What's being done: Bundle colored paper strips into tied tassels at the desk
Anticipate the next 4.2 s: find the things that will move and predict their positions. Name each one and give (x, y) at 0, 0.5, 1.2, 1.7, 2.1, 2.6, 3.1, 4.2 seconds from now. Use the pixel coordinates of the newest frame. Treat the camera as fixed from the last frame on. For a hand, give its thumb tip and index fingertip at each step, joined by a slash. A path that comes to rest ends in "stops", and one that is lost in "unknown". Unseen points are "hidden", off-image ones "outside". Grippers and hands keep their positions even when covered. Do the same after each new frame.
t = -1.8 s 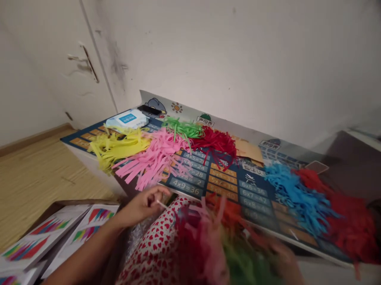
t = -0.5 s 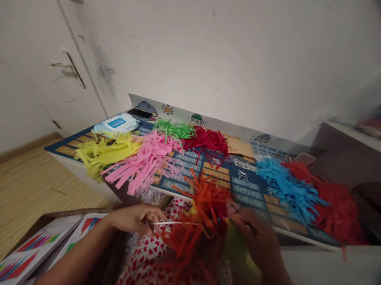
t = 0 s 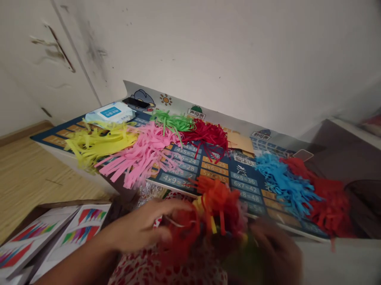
multicolored paper tassel bundle: (211, 226) (202, 220) (194, 224) (194, 219) (183, 208) (162, 202) (179, 207) (192, 219)
thin white ribbon: (174, 222) (185, 212) (185, 206) (186, 203) (175, 191) (157, 215) hidden (198, 261)
left hand: (183, 217)/(189, 202) (183, 213)/(181, 213) (189, 211)/(190, 206) (181, 198)/(179, 203) (170, 186)/(165, 194) (159, 224)/(162, 229) (172, 227)/(182, 216) (202, 263)/(215, 229)
right hand: (246, 222)/(243, 228) (233, 226)/(231, 219) (226, 233)/(224, 217) (226, 215)/(229, 223) (213, 212)/(213, 217) (162, 214)/(157, 229) (187, 217)/(187, 231) (211, 236)/(211, 257)

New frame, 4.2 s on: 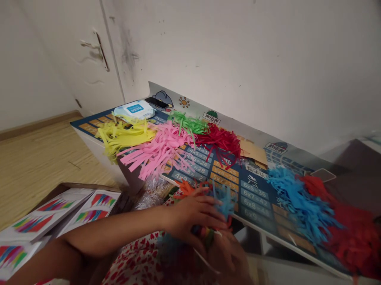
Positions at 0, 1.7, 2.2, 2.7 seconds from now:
multicolored paper tassel bundle: (202, 218) (175, 214) (161, 207) (177, 227)
thin white ribbon: (205, 260) (221, 233) (255, 278) (210, 231)
left hand: (210, 262)/(225, 231) (183, 206)/(183, 203) (167, 197)/(165, 196) (197, 224)/(195, 223)
right hand: (221, 237)/(217, 259) (273, 283)/(272, 282) unknown

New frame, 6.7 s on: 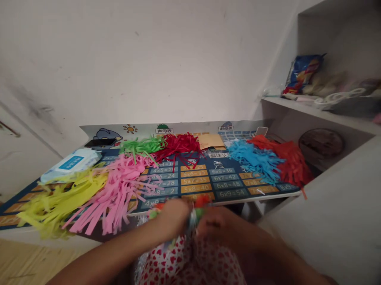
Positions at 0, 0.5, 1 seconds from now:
right hand: (202, 234)/(206, 243) (209, 239)/(217, 248) unknown

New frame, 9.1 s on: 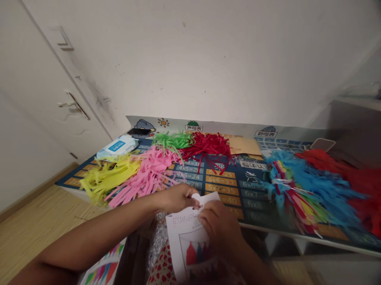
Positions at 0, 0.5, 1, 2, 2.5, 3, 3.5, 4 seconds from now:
white printed cardboard package: (193, 237) (197, 261) (199, 258) (186, 249) (192, 263) (178, 261) (204, 229) (192, 223)
left hand: (202, 206)/(198, 210) outside (181, 251)/(179, 251) (168, 205)/(179, 233) (197, 244)/(204, 264) (194, 233)/(188, 239) (200, 232)/(195, 213) (180, 215)/(175, 208)
right hand: (201, 218)/(198, 223) (206, 251)/(198, 224) (212, 214)/(213, 217) (211, 258)/(219, 222) (192, 284)/(203, 232) (185, 279)/(189, 233) (215, 244)/(223, 217) (215, 224)/(217, 223)

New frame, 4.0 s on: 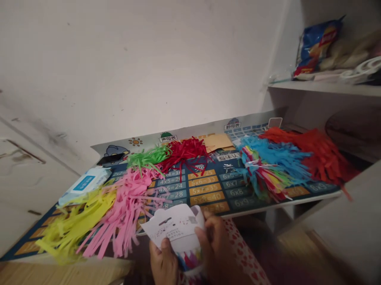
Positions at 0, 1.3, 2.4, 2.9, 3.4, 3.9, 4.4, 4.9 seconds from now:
white printed cardboard package: (180, 237) (213, 238) (185, 241) (178, 262) (174, 283) (199, 210) (200, 200) (199, 198)
left hand: (166, 235)/(162, 230) (185, 245)/(178, 228) (177, 243)/(177, 252) (155, 283)/outside unknown
right hand: (201, 229)/(202, 227) (233, 228)/(232, 233) unknown

